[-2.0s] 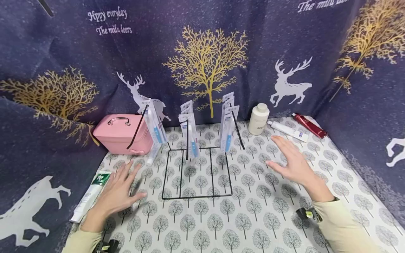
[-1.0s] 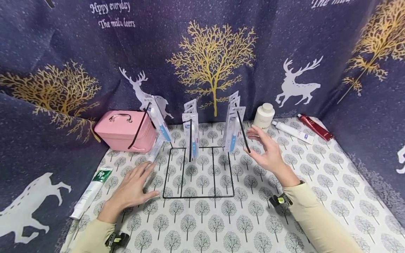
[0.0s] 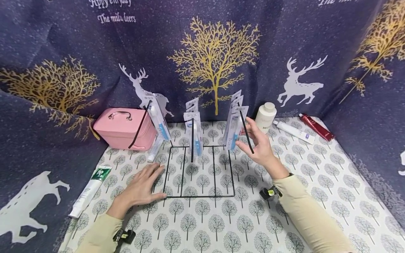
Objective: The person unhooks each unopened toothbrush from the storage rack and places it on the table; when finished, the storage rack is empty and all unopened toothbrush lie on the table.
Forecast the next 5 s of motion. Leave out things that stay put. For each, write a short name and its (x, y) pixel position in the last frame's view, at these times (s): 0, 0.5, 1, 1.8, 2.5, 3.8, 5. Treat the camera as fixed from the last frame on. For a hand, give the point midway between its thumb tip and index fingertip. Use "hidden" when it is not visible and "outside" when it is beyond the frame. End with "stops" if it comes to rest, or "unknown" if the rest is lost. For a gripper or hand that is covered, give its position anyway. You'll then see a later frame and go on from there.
packaged blue toothbrush: (236, 130) (235, 130) (236, 131) (241, 142) (244, 158) (248, 182) (241, 178)
right hand: (242, 132) (240, 131) (240, 132) (245, 144) (250, 158) (253, 184) (241, 166)

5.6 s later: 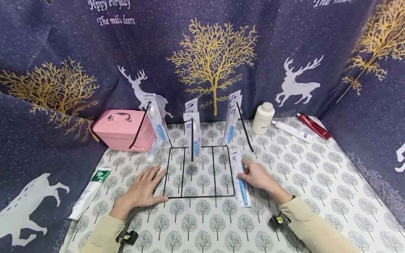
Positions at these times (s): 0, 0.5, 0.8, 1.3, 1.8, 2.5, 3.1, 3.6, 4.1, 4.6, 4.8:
packaged blue toothbrush: (232, 122) (232, 122) (232, 122) (232, 122) (232, 122) (232, 122) (231, 121) (233, 122) (232, 123) (233, 128) (233, 131)
right hand: (239, 168) (240, 169) (241, 167) (241, 152) (242, 134) (237, 127) (236, 125) (235, 126) (235, 127) (237, 130) (238, 132)

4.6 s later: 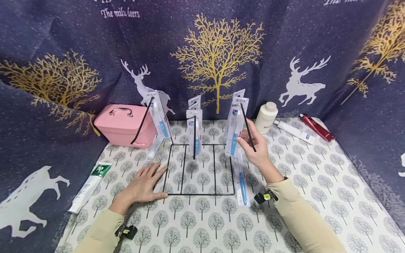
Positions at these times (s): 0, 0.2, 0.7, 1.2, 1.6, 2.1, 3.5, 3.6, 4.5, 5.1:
packaged blue toothbrush: (236, 126) (236, 130) (238, 135) (241, 142) (243, 149) (244, 156) (250, 182) (253, 182) (254, 175) (255, 175)
right hand: (240, 129) (242, 131) (244, 136) (246, 144) (249, 151) (252, 158) (260, 184) (260, 184) (258, 165) (257, 165)

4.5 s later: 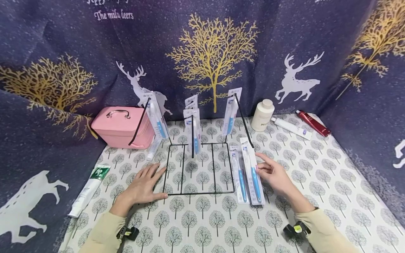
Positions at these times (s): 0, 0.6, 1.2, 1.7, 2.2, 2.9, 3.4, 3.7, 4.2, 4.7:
packaged blue toothbrush: (231, 112) (231, 112) (231, 112) (231, 112) (231, 112) (231, 112) (231, 112) (232, 113) (231, 117) (233, 123)
right hand: (256, 162) (255, 162) (255, 164) (255, 168) (255, 158) (247, 131) (238, 121) (232, 121) (231, 127) (237, 128)

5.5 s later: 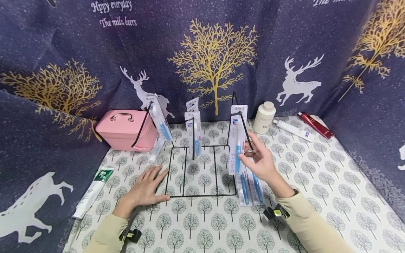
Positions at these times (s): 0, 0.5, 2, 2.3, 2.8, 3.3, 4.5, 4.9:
packaged blue toothbrush: (237, 140) (242, 150) (245, 165) (246, 168) (251, 182) (257, 188) (265, 175) (264, 174)
right hand: (244, 145) (248, 156) (256, 172) (258, 176) (264, 188) (265, 188) (266, 169) (266, 169)

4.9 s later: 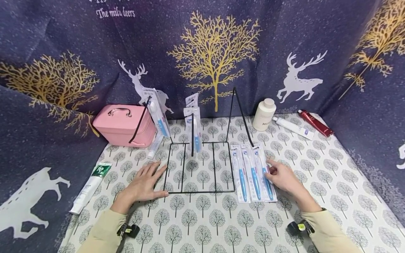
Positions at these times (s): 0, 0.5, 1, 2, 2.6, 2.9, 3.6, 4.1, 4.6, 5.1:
packaged blue toothbrush: (194, 131) (194, 131) (194, 131) (194, 131) (193, 131) (193, 132) (195, 138) (195, 149) (197, 159) (198, 170)
right hand: (266, 167) (266, 169) (247, 163) (206, 141) (197, 137) (196, 139) (199, 143) (200, 152) (201, 162) (204, 174)

